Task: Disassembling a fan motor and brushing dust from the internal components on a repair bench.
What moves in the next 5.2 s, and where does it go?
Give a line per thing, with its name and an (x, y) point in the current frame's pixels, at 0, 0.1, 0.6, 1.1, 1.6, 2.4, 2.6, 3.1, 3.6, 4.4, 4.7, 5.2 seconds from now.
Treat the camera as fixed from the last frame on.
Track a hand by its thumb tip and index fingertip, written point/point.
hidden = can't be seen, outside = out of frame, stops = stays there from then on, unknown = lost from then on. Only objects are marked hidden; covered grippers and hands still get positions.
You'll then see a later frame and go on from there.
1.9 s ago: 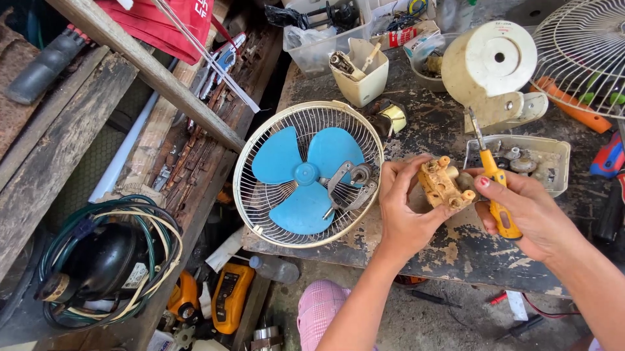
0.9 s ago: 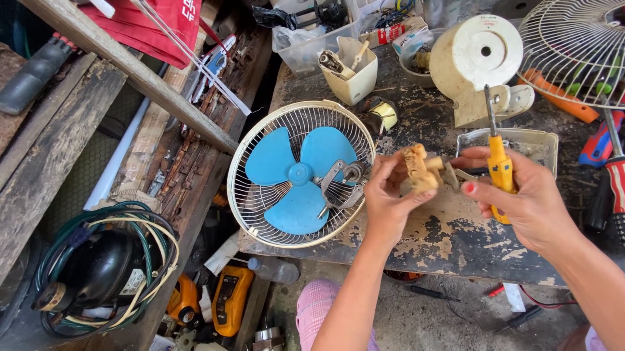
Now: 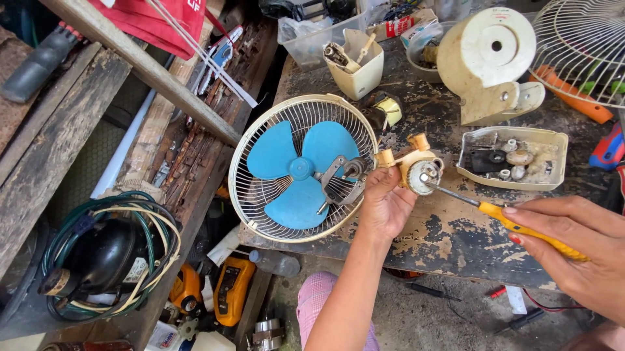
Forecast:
yellow-handled screwdriver: (508, 216) (512, 213) (525, 204) (515, 209) (523, 205) (475, 165) (470, 167) (500, 164) (498, 159) (487, 178) (494, 176) (473, 177)
beige plastic fan gearbox with round gear: (414, 167) (414, 166) (413, 167) (413, 165) (416, 161) (409, 103) (406, 104) (425, 119) (430, 139) (437, 151) stops
left hand: (398, 170)/(400, 166) (399, 170)/(399, 167) (401, 172)/(402, 153) (406, 173)/(404, 151) (412, 176)/(400, 144) (393, 107)/(403, 99) (390, 108)/(406, 100) (414, 116)/(410, 104) (427, 143)/(415, 119) (425, 142)/(423, 123) (427, 163)/(416, 140) (423, 161)/(419, 140)
right hand: (524, 233)/(507, 205) (526, 228)/(512, 201) (532, 219)/(528, 192) (529, 226)/(521, 200) (529, 219)/(525, 194) (488, 188)/(484, 162) (478, 186)/(477, 161) (498, 183)/(510, 157) (499, 177)/(506, 154) (504, 190)/(499, 170) (509, 188)/(504, 167) (487, 188)/(480, 170)

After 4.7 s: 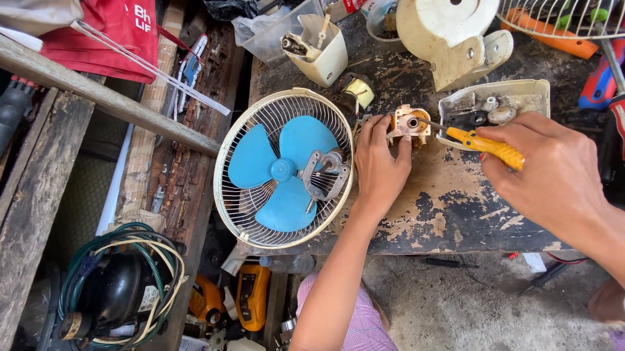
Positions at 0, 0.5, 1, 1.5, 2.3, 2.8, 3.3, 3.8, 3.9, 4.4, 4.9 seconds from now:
yellow-handled screwdriver: (473, 140) (451, 145) (455, 147) (471, 127) (470, 140) (493, 125) (469, 131) (456, 129) (460, 128) (463, 136) (465, 130)
left hand: (403, 139)/(387, 117) (399, 138)/(391, 117) (400, 139)/(392, 116) (403, 140)/(392, 115) (417, 146)/(389, 113) stops
right hand: (490, 150)/(481, 129) (467, 155)/(457, 136) (488, 151)/(464, 138) (482, 149)/(486, 109) (474, 145)/(489, 123) (498, 128)/(518, 107) (478, 138)/(486, 117) (471, 140)/(486, 112) (472, 139)/(487, 113) (479, 141)/(485, 117) (478, 138)/(491, 115)

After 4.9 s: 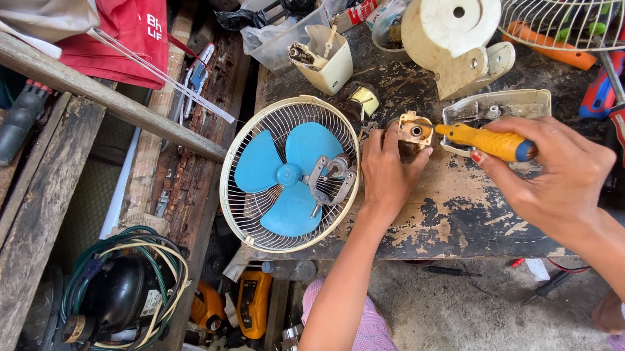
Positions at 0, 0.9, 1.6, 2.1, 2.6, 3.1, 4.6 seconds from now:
yellow-handled screwdriver: (471, 137) (473, 131) (480, 144) (479, 139) (477, 148) (479, 155) (500, 119)
left hand: (426, 150)/(397, 125) (426, 147)/(391, 122) (417, 143)/(376, 116) (413, 142)/(375, 114) (406, 144)/(372, 112) (399, 140)/(385, 116) (417, 154)/(403, 138)
right hand: (484, 144)/(496, 121) (488, 143)/(495, 123) (506, 156)/(508, 134) (504, 157)/(507, 133) (501, 160)/(501, 138) (502, 163)/(499, 150) (527, 142)/(537, 122)

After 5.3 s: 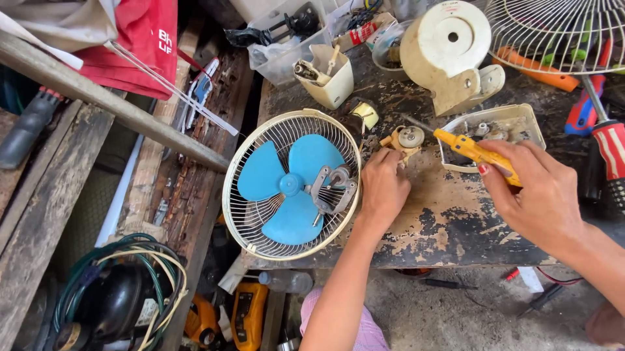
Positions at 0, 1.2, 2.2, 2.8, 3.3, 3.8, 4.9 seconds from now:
yellow-handled screwdriver: (464, 147) (474, 144) (479, 157) (492, 137) (472, 158) (476, 147) (470, 159)
left hand: (390, 179)/(403, 157) (401, 166)/(404, 156) (404, 164)/(396, 141) (403, 163)/(394, 136) (408, 165)/(394, 136) (407, 164)/(399, 147) (413, 162)/(386, 133)
right hand: (490, 162)/(484, 142) (502, 159)/(495, 141) (512, 161)/(498, 149) (526, 152)/(513, 131) (497, 169)/(486, 153) (498, 166)/(501, 144) (490, 173)/(489, 158)

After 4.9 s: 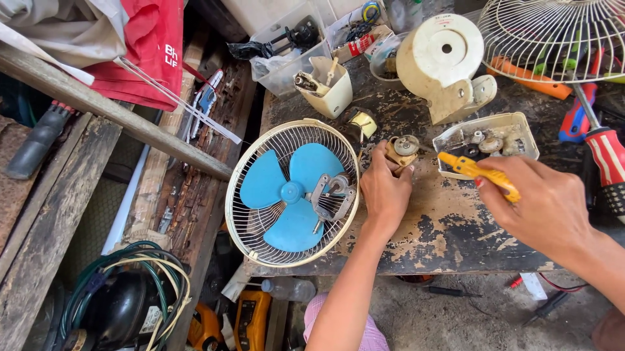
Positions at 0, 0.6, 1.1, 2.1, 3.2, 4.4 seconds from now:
right hand: (485, 179)/(483, 165) (493, 169)/(494, 153) (484, 177)/(485, 157) (482, 179)/(478, 165) (488, 174)/(492, 156) (493, 172)/(496, 159)

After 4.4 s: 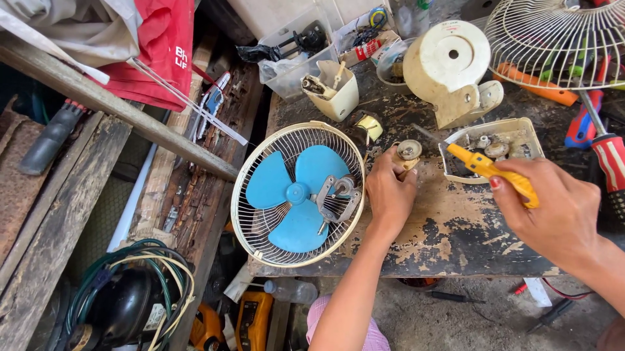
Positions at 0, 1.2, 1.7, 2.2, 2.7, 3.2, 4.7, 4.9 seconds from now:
left hand: (411, 174)/(394, 148) (413, 174)/(397, 151) (412, 174)/(399, 150) (413, 174)/(394, 148) (414, 173)/(403, 159) (414, 174)/(403, 161) (414, 173)/(405, 165) (414, 173)/(396, 147)
right hand: (498, 176)/(501, 163) (483, 183)/(489, 166) (490, 181)/(496, 163) (494, 178)/(501, 162) (490, 180)/(499, 162) (484, 182)/(493, 167) (494, 174)/(501, 159) (484, 184)/(491, 169)

